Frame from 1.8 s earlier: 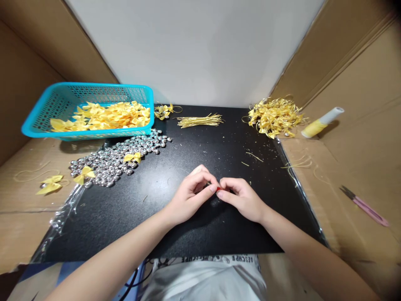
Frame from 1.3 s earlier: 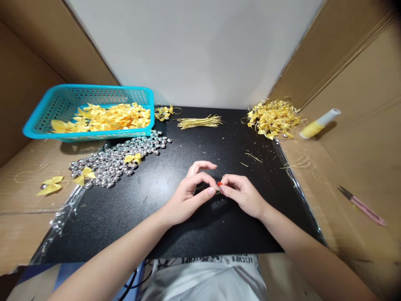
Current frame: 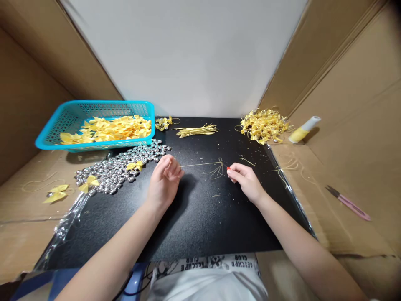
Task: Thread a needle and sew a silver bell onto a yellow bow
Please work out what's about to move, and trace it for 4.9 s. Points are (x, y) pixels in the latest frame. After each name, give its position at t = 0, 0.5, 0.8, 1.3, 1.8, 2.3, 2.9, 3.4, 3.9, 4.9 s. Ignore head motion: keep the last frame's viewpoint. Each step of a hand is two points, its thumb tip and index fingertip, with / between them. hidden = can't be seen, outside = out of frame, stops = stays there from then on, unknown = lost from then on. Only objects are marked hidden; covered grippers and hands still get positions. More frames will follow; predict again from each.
red needle threader: (228, 168) (231, 166) (232, 166) (232, 168) (239, 163) (242, 167) (242, 169) (239, 164) (227, 162) (220, 164)
thin gold thread: (216, 167) (220, 165) (219, 167) (221, 171) (222, 170) (227, 181) (225, 188) (223, 180) (217, 162) (211, 168)
left hand: (175, 159)/(168, 168) (182, 161)/(178, 164) (192, 168)/(188, 165) (202, 189)/(204, 193) (221, 159)/(222, 156) (238, 164)/(236, 165) (236, 172)/(231, 175) (211, 163)/(210, 163) (217, 175)/(218, 170) (208, 164)/(209, 167)
right hand: (226, 170)/(233, 179) (229, 167)/(235, 176) (230, 167)/(236, 177) (230, 169)/(237, 179) (237, 167)/(244, 176) (243, 169)/(249, 178) (244, 173)/(249, 182) (237, 170)/(245, 179) (225, 167)/(235, 177) (218, 168)/(227, 179)

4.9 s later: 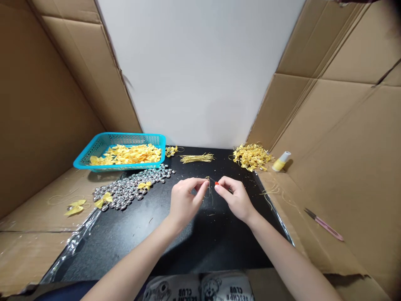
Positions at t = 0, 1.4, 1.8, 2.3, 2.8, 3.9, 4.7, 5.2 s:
red needle threader: (216, 183) (222, 204) (220, 204) (220, 206) (222, 203) (237, 192) (219, 198) (217, 204)
thin gold thread: (210, 186) (201, 182) (199, 189) (201, 192) (201, 192) (211, 183) (204, 191) (205, 192)
left hand: (208, 183)/(208, 186) (187, 172)/(188, 178) (191, 176)/(191, 181) (190, 177)/(188, 181) (190, 177)/(189, 182) (193, 179)/(191, 185) (204, 195)/(204, 200) (204, 195)/(205, 201)
right hand: (215, 185)/(221, 194) (221, 206)/(228, 215) (219, 207)/(225, 216) (220, 208)/(225, 218) (222, 206)/(228, 215) (236, 193)/(239, 203) (218, 200)/(224, 209) (216, 206)/(223, 213)

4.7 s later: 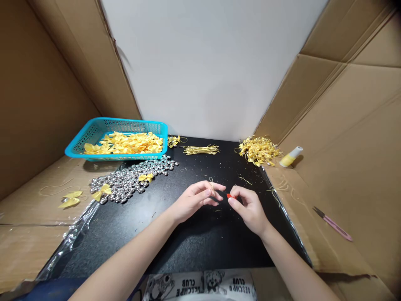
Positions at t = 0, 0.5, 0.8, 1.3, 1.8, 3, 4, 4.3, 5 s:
right hand: (228, 198)/(234, 207) (227, 204)/(234, 212) (227, 204)/(235, 214) (226, 204)/(229, 215) (224, 199)/(229, 212) (232, 198)/(237, 211) (228, 202)/(237, 215) (226, 204)/(233, 219) (219, 200)/(228, 213)

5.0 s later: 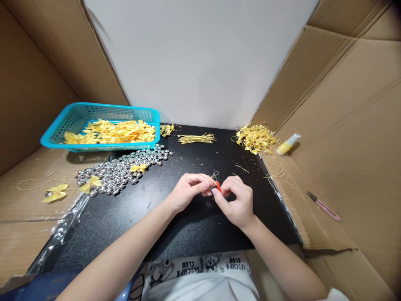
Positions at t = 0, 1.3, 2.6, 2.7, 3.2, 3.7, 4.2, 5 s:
red needle threader: (218, 185) (214, 180) (214, 183) (215, 184) (215, 185) (216, 176) (218, 172) (212, 183)
thin gold thread: (214, 176) (198, 169) (213, 177) (214, 177) (211, 188) (215, 189) (215, 190) (209, 182)
left hand: (210, 184)/(213, 188) (206, 174)/(207, 181) (212, 181)/(198, 187) (213, 181)/(199, 186) (211, 184)/(202, 193) (211, 183)/(209, 189) (211, 187)/(208, 196) (214, 184)/(199, 189)
right hand: (216, 189)/(224, 201) (211, 184)/(213, 196) (207, 188)/(216, 197) (210, 186)/(217, 192) (219, 179)/(217, 182) (221, 178)/(222, 179) (224, 176)/(224, 178) (224, 176)/(217, 177)

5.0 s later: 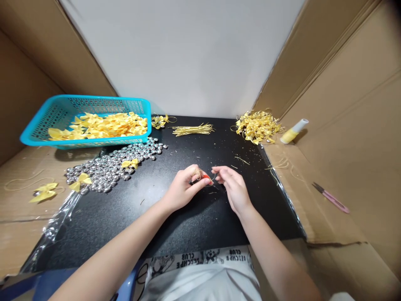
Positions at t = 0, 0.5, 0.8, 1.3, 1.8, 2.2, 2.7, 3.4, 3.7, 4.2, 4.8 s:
red needle threader: (206, 177) (207, 181) (224, 169) (230, 166) (256, 160) (300, 157) (265, 152) (219, 162) (215, 168) stops
thin gold thread: (204, 176) (206, 181) (213, 184) (211, 176) (221, 169) (245, 165) (252, 177) (210, 178) (206, 180) stops
left hand: (208, 178)/(192, 184) (213, 185)/(199, 189) (212, 186)/(204, 192) (200, 171)/(202, 183) (202, 173)/(204, 170) (189, 167)/(191, 161) (194, 173)/(197, 166) (203, 171)/(202, 173) (204, 174)/(203, 173) (203, 174)/(201, 173) (196, 166)/(195, 168)
right hand: (219, 169)/(212, 171) (208, 179)/(208, 185) (226, 166)/(222, 170) (234, 162)/(232, 166) (259, 157)/(258, 161) (302, 153)/(297, 158) (271, 149)/(269, 151) (220, 163)/(224, 165) (215, 170)/(219, 170) (210, 173)/(214, 172) (213, 169)/(215, 169)

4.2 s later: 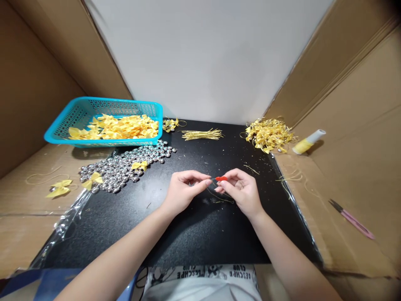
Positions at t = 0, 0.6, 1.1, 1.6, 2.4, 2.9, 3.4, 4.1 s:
thin gold thread: (213, 190) (213, 189) (215, 191) (217, 190) (220, 195) (218, 193) (217, 193) (218, 186)
left hand: (212, 182)/(210, 181) (206, 173)/(204, 174) (212, 183)/(207, 183) (207, 175)/(204, 177) (217, 190)/(214, 192) stops
right hand: (220, 181)/(223, 180) (223, 178)/(225, 178) (222, 180)/(225, 181) (226, 177)/(228, 178) (223, 177)/(225, 180) (224, 178)/(224, 180) (225, 179)/(227, 181) (229, 178)/(232, 182)

